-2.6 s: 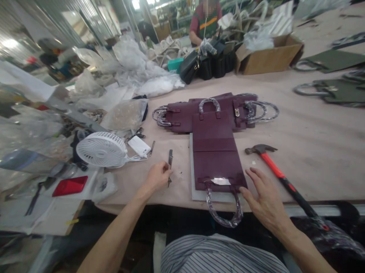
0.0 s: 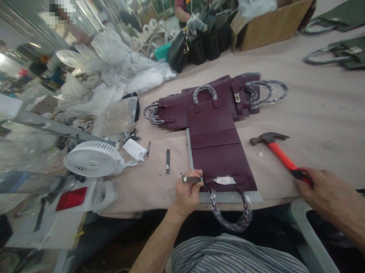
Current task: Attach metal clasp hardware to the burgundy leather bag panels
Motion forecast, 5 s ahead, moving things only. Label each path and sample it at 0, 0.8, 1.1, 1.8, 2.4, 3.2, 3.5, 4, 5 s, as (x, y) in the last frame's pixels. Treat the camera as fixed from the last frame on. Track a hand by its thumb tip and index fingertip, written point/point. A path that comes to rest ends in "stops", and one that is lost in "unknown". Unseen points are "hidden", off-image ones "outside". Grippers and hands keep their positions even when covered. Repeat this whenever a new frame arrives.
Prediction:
red-handled claw hammer: (287, 162) (263, 187) (254, 196) (300, 173) (300, 173) (300, 173) (300, 173) (302, 175) (289, 180)
silver pronged punch: (193, 180) (203, 175) (203, 177) (200, 175) (197, 194) (225, 172) (227, 171) (229, 171) (239, 174)
burgundy leather bag panel: (216, 146) (216, 146) (216, 146) (217, 147) (218, 146) (223, 145) (222, 145) (217, 144) (217, 144)
left hand: (199, 181)/(201, 179) (204, 181)/(208, 179) (203, 181)/(207, 180) (204, 181)/(206, 177) (205, 187)/(204, 183) (240, 177)/(239, 174) (241, 176)/(242, 174) (243, 177)/(242, 175) (244, 179)/(248, 176)
right hand: (295, 173)/(298, 173) (293, 214)/(301, 216) (284, 222)/(297, 226) (253, 181)/(250, 167) (247, 184)/(242, 168) (253, 188)/(253, 168) (252, 188)/(251, 168) (316, 183)/(312, 174) (288, 185)/(283, 185)

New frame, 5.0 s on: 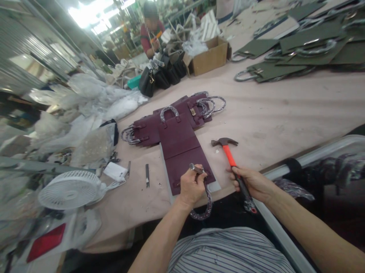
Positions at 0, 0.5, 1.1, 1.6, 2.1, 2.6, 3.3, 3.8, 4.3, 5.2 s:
red-handled claw hammer: (234, 165) (259, 168) (258, 174) (237, 158) stops
silver pronged punch: (197, 169) (204, 167) (204, 167) (205, 168) (152, 165) (152, 174) (153, 182) stops
dark flat chisel punch: (147, 175) (147, 175) (147, 175) (147, 175) (147, 175) (147, 175) (147, 175) (147, 175) (147, 175) (146, 167)
left hand: (202, 172)/(203, 169) (204, 174)/(207, 173) (205, 174)/(207, 174) (205, 174)/(208, 172) (157, 167)/(157, 172) (164, 180)/(164, 179) (177, 191)/(181, 192) (161, 184)/(167, 178) (152, 176)/(150, 180) (153, 169)/(151, 172)
right hand: (231, 169)/(230, 170) (259, 182)/(269, 189) (258, 191)/(270, 195) (216, 172)/(212, 159) (207, 175)/(202, 167) (206, 174)/(197, 175) (211, 175)/(204, 182) (210, 181)/(200, 173) (203, 184)/(196, 177) (204, 184)/(196, 176)

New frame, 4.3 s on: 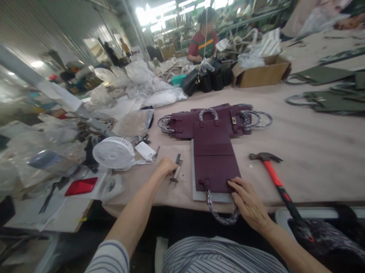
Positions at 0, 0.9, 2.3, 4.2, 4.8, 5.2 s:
red-handled claw hammer: (277, 182) (277, 182) (277, 182) (262, 197) (277, 165) (277, 165)
dark flat chisel punch: (177, 160) (180, 157) (210, 181) (216, 179) (217, 179) (215, 187)
left hand: (178, 167)/(174, 171) (187, 161)/(183, 163) (214, 182)/(215, 180) (217, 183)/(220, 181) (219, 182)/(221, 180) (217, 186)/(220, 184)
right hand: (235, 193)/(228, 184) (236, 194)/(228, 183) (236, 194)/(229, 183) (272, 204)/(283, 216) (253, 181)/(255, 170) (229, 187)/(226, 175)

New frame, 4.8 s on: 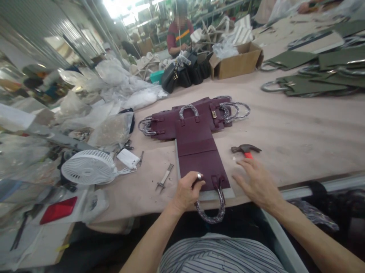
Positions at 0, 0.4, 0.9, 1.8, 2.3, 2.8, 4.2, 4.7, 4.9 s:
red-handled claw hammer: (249, 158) (249, 158) (249, 158) (258, 168) (269, 175) (237, 202) (224, 157) (220, 158) (218, 158)
dark flat chisel punch: (200, 178) (200, 178) (197, 167) (208, 173) (203, 177) (199, 181) (158, 157) (143, 161) (143, 161)
thin metal hole punch: (141, 158) (141, 158) (141, 158) (141, 158) (141, 158) (141, 158) (141, 158) (147, 160) (149, 161)
left hand: (202, 181)/(204, 179) (200, 185)/(203, 182) (200, 179)/(202, 178) (205, 180)/(208, 178) (206, 180)/(208, 179) (206, 180)/(208, 179) (155, 167)/(155, 165) (142, 154)/(142, 154) (145, 154)/(144, 153)
right hand: (234, 174)/(235, 163) (214, 183)/(210, 172) (214, 184)/(209, 171) (253, 179)/(257, 173) (254, 178)/(261, 189) (258, 201)/(266, 209) (214, 172)/(227, 173) unknown

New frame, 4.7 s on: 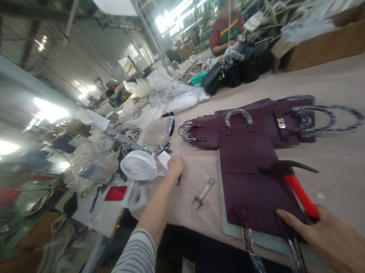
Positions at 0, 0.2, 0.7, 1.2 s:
thin metal hole punch: (184, 169) (187, 171) (195, 177) (244, 206)
left hand: (179, 162)/(179, 161) (182, 161)/(180, 160) (195, 172)/(194, 172) (249, 206)/(253, 207)

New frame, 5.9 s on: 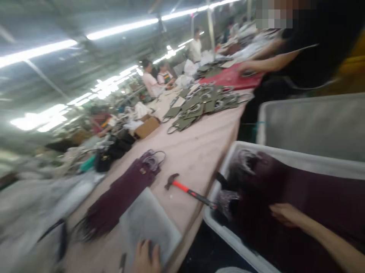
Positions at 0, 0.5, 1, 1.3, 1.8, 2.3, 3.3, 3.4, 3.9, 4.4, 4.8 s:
silver pronged punch: hidden (116, 272) (116, 272) (116, 272) (116, 272) (116, 272) (116, 272) (116, 272) (115, 268) outside outside
burgundy leather bag panel: (121, 193) (121, 193) (121, 193) (120, 190) (128, 205) (131, 227) (122, 228) (122, 228) (130, 224) stops

